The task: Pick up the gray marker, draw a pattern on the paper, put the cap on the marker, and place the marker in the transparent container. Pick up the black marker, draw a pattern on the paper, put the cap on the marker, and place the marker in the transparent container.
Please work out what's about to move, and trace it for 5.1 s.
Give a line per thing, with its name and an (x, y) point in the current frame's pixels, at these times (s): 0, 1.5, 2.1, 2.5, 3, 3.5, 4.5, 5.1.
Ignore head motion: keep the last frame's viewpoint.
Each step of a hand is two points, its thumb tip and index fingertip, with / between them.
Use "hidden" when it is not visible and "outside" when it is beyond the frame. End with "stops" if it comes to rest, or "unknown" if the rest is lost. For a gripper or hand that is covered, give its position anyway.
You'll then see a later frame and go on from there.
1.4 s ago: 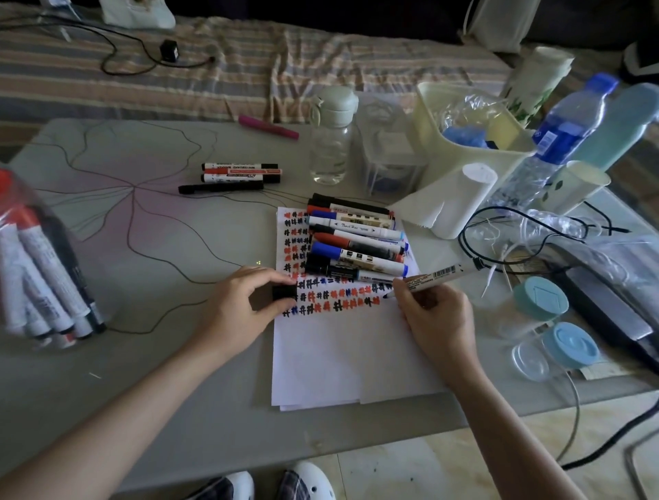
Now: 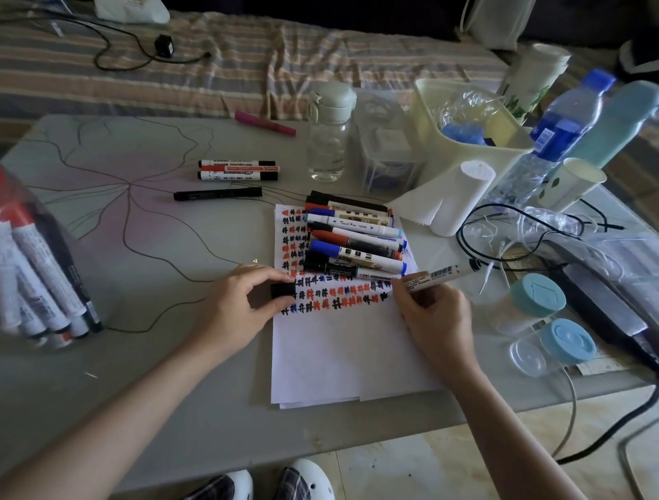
gray-white marker with black cap: (435, 276) (331, 307) (217, 295) outside outside outside stops
black cap of gray-white marker: (283, 290) (256, 319) (161, 277) outside outside outside stops
all-black marker: (218, 194) (218, 194) (218, 194) (218, 194) (218, 194) (218, 194) (197, 199) (362, 316)
left hand: (294, 300)/(293, 279) (239, 320)/(255, 325) (132, 308)/(118, 256) outside outside (185, 228)/(189, 208) (210, 293)/(207, 272) (289, 332)/(303, 311)
right hand: (396, 281)/(402, 309) (266, 306)/(266, 336) (219, 344)/(221, 333) outside (200, 299)/(181, 300) (249, 240)/(238, 233) (200, 214)/(209, 212) (317, 305)/(303, 328)

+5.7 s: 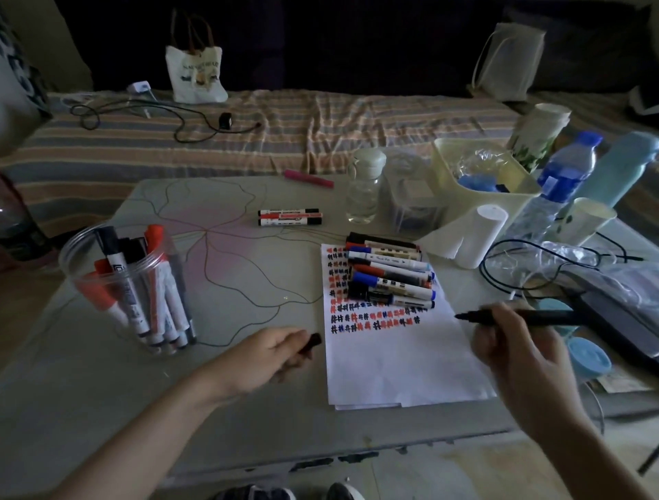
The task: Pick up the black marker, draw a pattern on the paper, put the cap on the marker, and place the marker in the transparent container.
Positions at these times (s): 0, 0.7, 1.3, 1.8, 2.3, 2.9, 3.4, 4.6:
all-black marker: (523, 318) (469, 296) (460, 302) (465, 303) (464, 303) (459, 291) (399, 315) (317, 300)
cap of all-black marker: (311, 342) (339, 313) (337, 312) (338, 313) (338, 313) (329, 304) (322, 324) (270, 303)
left hand: (321, 337)/(323, 359) (354, 319)/(349, 307) (352, 321)/(349, 307) (352, 321)/(350, 306) (352, 320)/(349, 305) (329, 305)/(340, 297) (302, 321)/(313, 327) (247, 308)/(253, 297)
right hand: (480, 314)/(469, 330) (433, 301)/(435, 313) (430, 305)/(431, 312) (433, 305)/(435, 316) (432, 305)/(433, 315) (417, 297)/(418, 298) (364, 306)/(352, 312) (342, 281)/(332, 289)

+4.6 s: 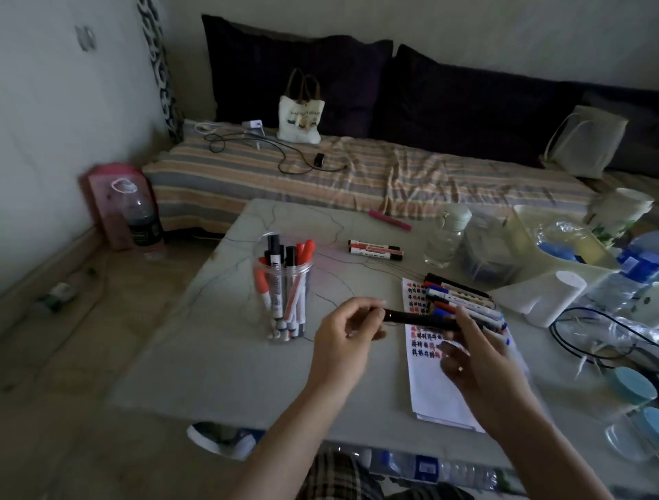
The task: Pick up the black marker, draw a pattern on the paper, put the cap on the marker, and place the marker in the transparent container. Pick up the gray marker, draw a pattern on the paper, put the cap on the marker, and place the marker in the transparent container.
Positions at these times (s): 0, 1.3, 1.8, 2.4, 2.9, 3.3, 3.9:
all-black marker: (420, 320) (294, 288) stops
cap of all-black marker: (383, 314) (296, 256) stops
gray-white board marker: (375, 254) (375, 254) (375, 254) (368, 270) (467, 340) (493, 354) (555, 363)
black cap of board marker: (396, 257) (396, 257) hidden hidden (418, 343) (431, 356) (407, 342)
left hand: (377, 312)/(385, 305) (378, 273)/(375, 278) (363, 306)/(358, 299) (360, 308)/(357, 300) (440, 338)/(441, 334) (450, 345)/(453, 353) (432, 345)/(437, 336)
right hand: (455, 307)/(442, 312) (413, 301)/(407, 300) (388, 271)/(381, 252) (370, 273)/(375, 272) (456, 335)/(454, 339) (469, 341)/(459, 355) (523, 350)/(517, 357)

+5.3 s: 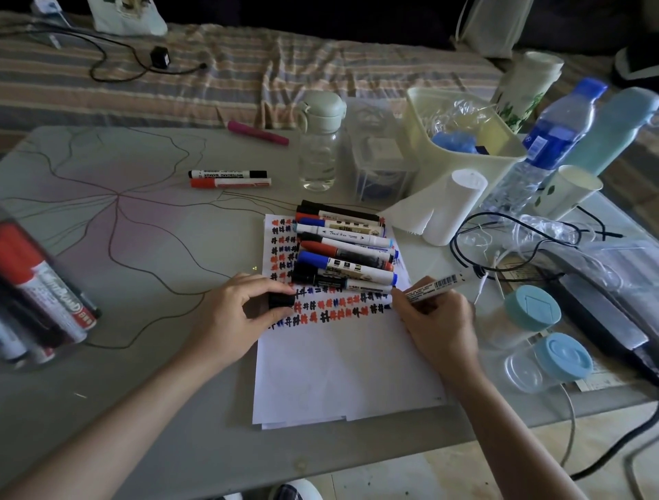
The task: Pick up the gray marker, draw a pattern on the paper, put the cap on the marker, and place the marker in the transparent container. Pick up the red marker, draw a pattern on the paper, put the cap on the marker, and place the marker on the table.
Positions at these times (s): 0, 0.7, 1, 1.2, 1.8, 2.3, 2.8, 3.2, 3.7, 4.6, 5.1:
gray-white board marker: (435, 288) (440, 286) (447, 284) (419, 292) (316, 336) (298, 336) (301, 336) (179, 326) outside outside outside
black cap of board marker: (281, 300) (282, 300) (272, 295) (263, 298) (210, 327) (217, 339) (219, 333) (103, 295) outside outside outside
left hand: (293, 312)/(296, 290) (294, 311)/(297, 291) (285, 309)/(288, 288) (273, 309)/(268, 293) (176, 321)/(204, 338) (188, 330)/(209, 353) (205, 333)/(219, 342) (58, 322)/(38, 284) unknown
right hand: (396, 289)/(406, 318) (400, 289)/(408, 319) (402, 278)/(405, 287) (368, 292)/(371, 300) (266, 315)/(259, 335) (232, 327)/(230, 361) (222, 334)/(228, 351) (167, 377)/(174, 371) (101, 308)/(80, 307) (237, 250)/(230, 224) (240, 205)/(238, 186)

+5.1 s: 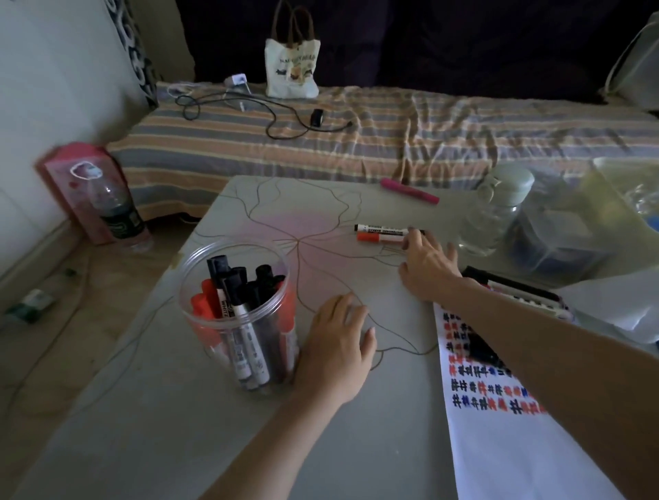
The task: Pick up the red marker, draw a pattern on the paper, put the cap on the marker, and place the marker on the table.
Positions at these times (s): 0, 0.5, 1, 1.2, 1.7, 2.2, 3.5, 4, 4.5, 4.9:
red marker: (387, 238) (395, 273) (485, 388) (521, 394) (627, 446) outside outside stops
red marker cap: (368, 237) (367, 268) (442, 370) (460, 381) (538, 438) (588, 457) (469, 383) (470, 385) stops
left hand: (370, 326)/(363, 311) (371, 327)/(365, 309) (439, 376)/(445, 345) (468, 388)/(490, 379) (540, 431)/(545, 433) (604, 459)/(591, 437) (479, 398)/(470, 377) stops
right hand: (407, 265)/(405, 246) (394, 272)/(400, 261) (483, 389)/(482, 403) (540, 398)/(535, 405) (583, 425)/(570, 453) (615, 434)/(613, 476) (617, 393)/(622, 411) (618, 394)/(622, 417) (614, 396)/(620, 419) (616, 403)/(620, 418)

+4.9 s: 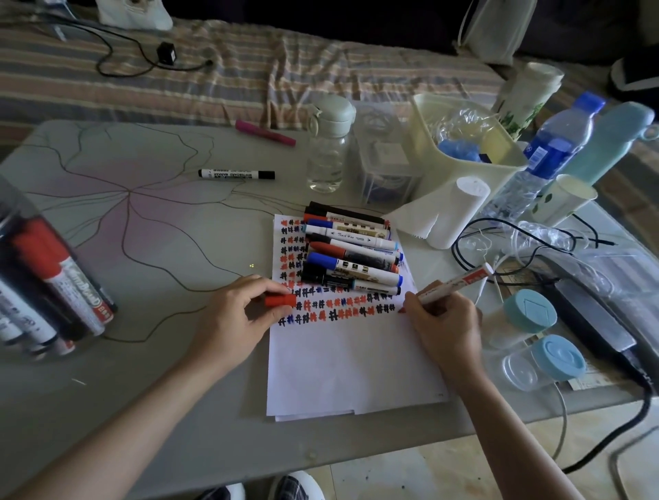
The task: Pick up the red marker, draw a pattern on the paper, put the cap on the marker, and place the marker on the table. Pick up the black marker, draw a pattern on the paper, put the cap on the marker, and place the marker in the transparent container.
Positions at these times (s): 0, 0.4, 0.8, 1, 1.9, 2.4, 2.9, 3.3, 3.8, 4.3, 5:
red marker: (451, 286) (433, 306) (375, 378) (342, 384) (284, 360) (347, 237) (331, 220) (350, 239) stops
red marker cap: (280, 300) (263, 321) (233, 378) (243, 393) (207, 358) (317, 230) (315, 212) (314, 231) stops
white marker with black ends: (236, 174) (236, 174) (236, 174) (236, 174) (236, 174) (236, 174) (241, 171) (270, 213) (309, 308) (377, 374) (329, 357)
black cap of white marker: (266, 175) (266, 175) (266, 175) (266, 175) (266, 175) (266, 175) (266, 171) (259, 176) (233, 292) (293, 375) (303, 315)
left hand: (293, 311)/(293, 295) (291, 311)/(295, 308) (262, 341)/(273, 355) (266, 351)/(278, 363) (261, 348)/(266, 321) (247, 247)/(246, 223) (246, 183)/(245, 161) (266, 198)/(271, 205) (259, 301)/(257, 287) (302, 371)/(315, 378) (292, 299)/(330, 293)
right hand: (409, 295)/(412, 307) (383, 285)/(372, 292) (335, 335)/(321, 352) (303, 346)/(293, 367) (325, 362)/(313, 359) (364, 239)/(363, 227) (316, 214)/(309, 198) (301, 253)/(298, 211) (322, 312)/(320, 314) (313, 360)/(329, 389) (319, 340)/(287, 367)

